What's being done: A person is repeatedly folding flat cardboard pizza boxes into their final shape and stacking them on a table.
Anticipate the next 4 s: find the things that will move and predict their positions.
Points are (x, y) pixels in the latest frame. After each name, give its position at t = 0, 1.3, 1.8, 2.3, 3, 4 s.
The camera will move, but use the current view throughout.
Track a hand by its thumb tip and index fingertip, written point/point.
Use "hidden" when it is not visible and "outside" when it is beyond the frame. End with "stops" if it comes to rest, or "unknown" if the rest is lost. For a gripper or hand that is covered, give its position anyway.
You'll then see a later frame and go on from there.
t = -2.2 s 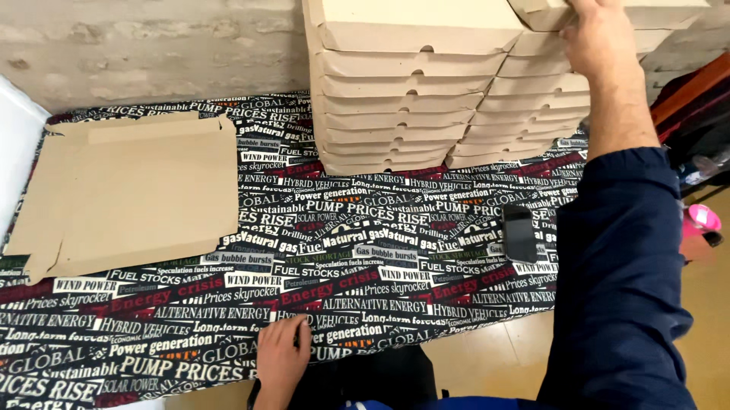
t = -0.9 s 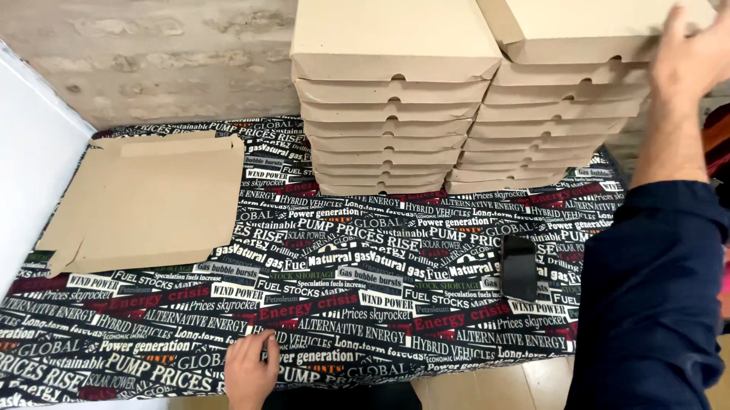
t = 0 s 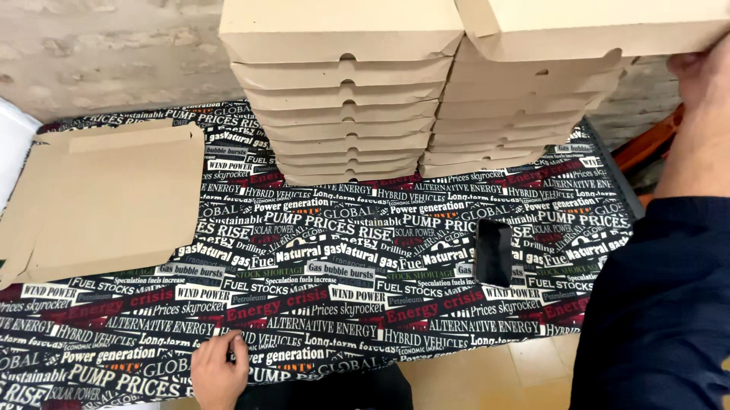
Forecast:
folded cardboard pizza box: (593, 23) outside outside outside hidden outside
right hand: outside/(715, 11) (534, 14)/outside (461, 39)/outside (481, 34)/outside unknown

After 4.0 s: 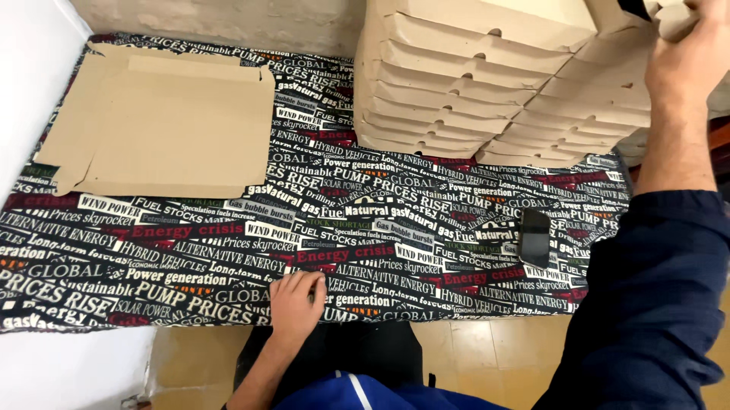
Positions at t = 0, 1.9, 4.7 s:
folded cardboard pizza box: (650, 11) (702, 18) outside
left hand: (322, 281)/(325, 277) (636, 73)/(634, 74) (665, 71)/(679, 17)
right hand: (678, 26)/(684, 4) outside (723, 3)/outside

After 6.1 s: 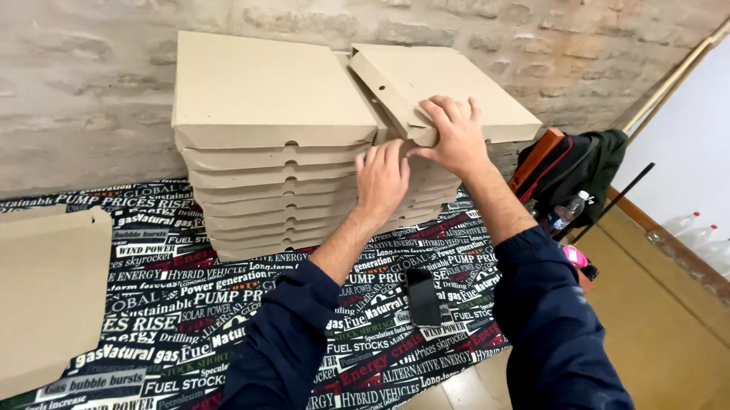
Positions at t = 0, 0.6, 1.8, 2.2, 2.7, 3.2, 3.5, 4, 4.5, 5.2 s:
folded cardboard pizza box: (443, 87) (438, 91) (277, 402) (291, 388) (301, 403) (296, 403) (314, 390) outside outside outside
left hand: (404, 160)/(401, 139) (379, 194)/(382, 182) (215, 350)/(211, 354) (224, 332)/(224, 336) (237, 357)/(236, 357) (225, 383)/(222, 369) outside/(209, 398) outside outside outside
right hand: (412, 155)/(422, 102) (426, 141)/(423, 110) outside outside outside outside outside outside outside outside

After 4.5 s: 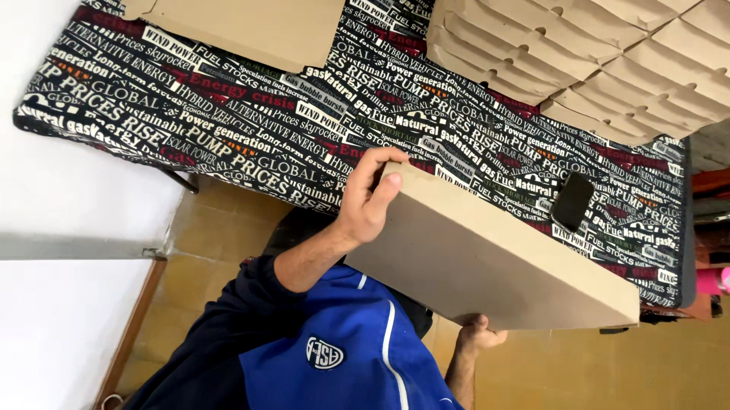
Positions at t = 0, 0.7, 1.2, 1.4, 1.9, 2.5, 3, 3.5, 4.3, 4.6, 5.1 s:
folded cardboard pizza box: (485, 253) (467, 252) (459, 241) (438, 228) (477, 179) (447, 133) (428, 125) (431, 130) (483, 137) (546, 155) (605, 186)
left hand: (394, 174)/(404, 156) (353, 170)/(367, 173) (376, 174)/(393, 166) (392, 147)/(396, 143) (432, 43)/(427, 64) (356, 38)/(360, 48) (335, 37)/(334, 47) (337, 48)/(340, 55) (389, 24)/(397, 40) (478, 18)/(474, 37) (624, 15)/(606, 31)
right hand: (483, 319)/(498, 303) (479, 318)/(493, 303) (476, 302)/(485, 292) (478, 288)/(476, 293) (571, 283)/(565, 259) (582, 208)/(588, 171) (554, 184)/(549, 171) (519, 189)/(547, 183) (602, 200)/(603, 183) (654, 223)/(668, 220) (661, 300)/(664, 274)

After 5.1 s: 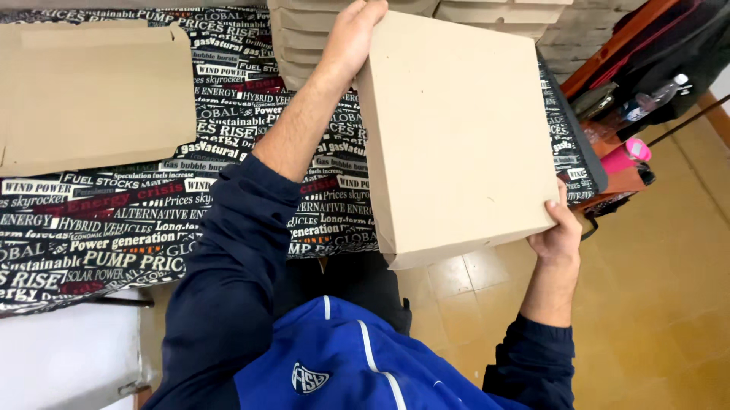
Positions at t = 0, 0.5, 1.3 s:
folded cardboard pizza box: (456, 137) (542, 75) outside
right hand: (552, 204)/(547, 182) (631, 180)/(629, 139) outside

